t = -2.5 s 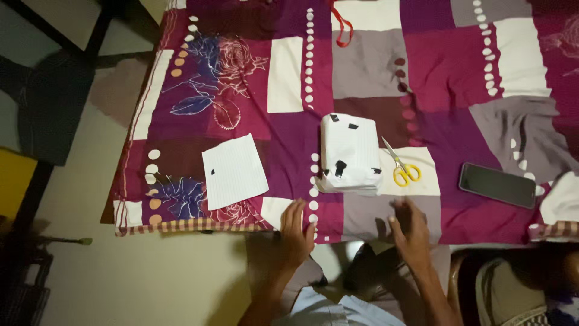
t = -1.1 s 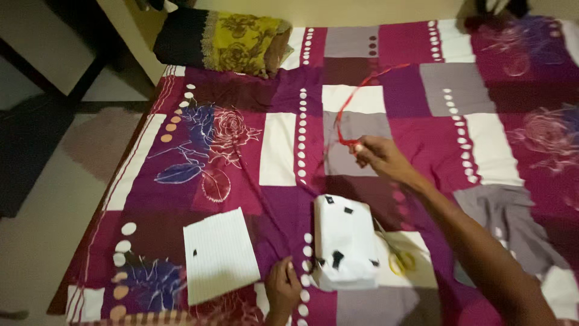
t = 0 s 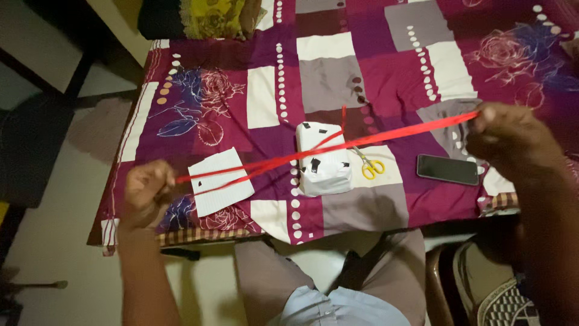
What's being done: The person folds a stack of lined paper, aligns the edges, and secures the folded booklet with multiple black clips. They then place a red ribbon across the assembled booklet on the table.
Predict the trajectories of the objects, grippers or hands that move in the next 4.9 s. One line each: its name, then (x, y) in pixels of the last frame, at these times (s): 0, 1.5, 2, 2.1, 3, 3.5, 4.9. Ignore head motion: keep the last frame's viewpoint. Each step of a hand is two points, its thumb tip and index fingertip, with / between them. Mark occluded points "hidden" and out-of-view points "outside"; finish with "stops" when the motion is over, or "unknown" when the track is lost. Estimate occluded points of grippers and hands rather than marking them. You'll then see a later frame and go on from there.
red ribbon: (262, 165) (287, 59) stops
lined paper package with black tape: (323, 158) (323, 158) (324, 160) (325, 159) (317, 128) (317, 125) (316, 134)
left hand: (160, 168)/(170, 181) (279, 140)/(283, 149) (312, 152)/(307, 153) (313, 152)/(307, 153) (303, 118)/(299, 127) (288, 88)/(291, 100) (288, 105)/(285, 103)
right hand: (483, 122)/(481, 135) (386, 132)/(384, 139) (335, 150)/(335, 160) (334, 147)/(333, 156) (330, 116)/(341, 131) (328, 157)/(345, 118) (323, 165)/(344, 128)

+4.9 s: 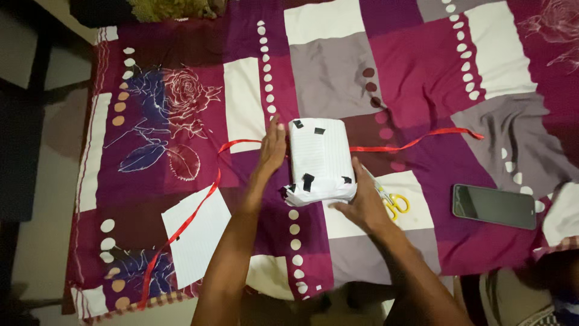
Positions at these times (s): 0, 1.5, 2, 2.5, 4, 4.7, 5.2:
left hand: (282, 124)/(279, 116) (317, 199)/(311, 178) (339, 193)/(344, 163) (337, 193)/(343, 165) (329, 189)/(336, 164) (291, 192)/(282, 181) (292, 185)/(288, 183)
right hand: (333, 207)/(358, 160) (360, 188)/(366, 180) (352, 187)/(355, 171) (350, 187)/(350, 174) (338, 190)/(339, 164) (339, 187)/(325, 172) (338, 190)/(310, 173)

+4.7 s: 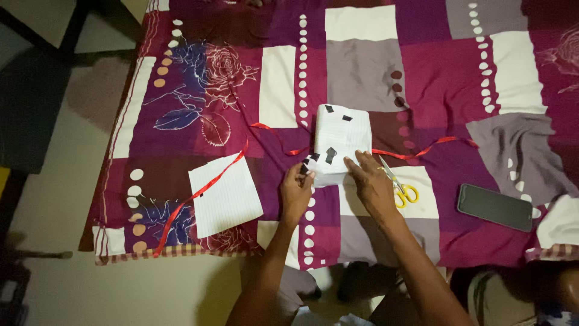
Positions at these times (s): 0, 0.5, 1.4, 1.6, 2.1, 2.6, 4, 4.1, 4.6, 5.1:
left hand: (311, 175)/(303, 164) (311, 170)/(307, 168) (329, 172)/(319, 154) (333, 175)/(317, 149) (332, 173)/(322, 151) (327, 177)/(323, 152) (320, 177)/(321, 151) (321, 180)/(321, 151) (319, 129)/(311, 115) (340, 129)/(347, 113)
right hand: (358, 173)/(347, 158) (357, 176)/(334, 156) (358, 171)/(335, 151) (357, 171)/(335, 150) (357, 171)/(336, 151) (357, 170)/(336, 150) (352, 176)/(341, 148) (349, 181)/(342, 147) (379, 127)/(386, 112) (361, 128)/(360, 110)

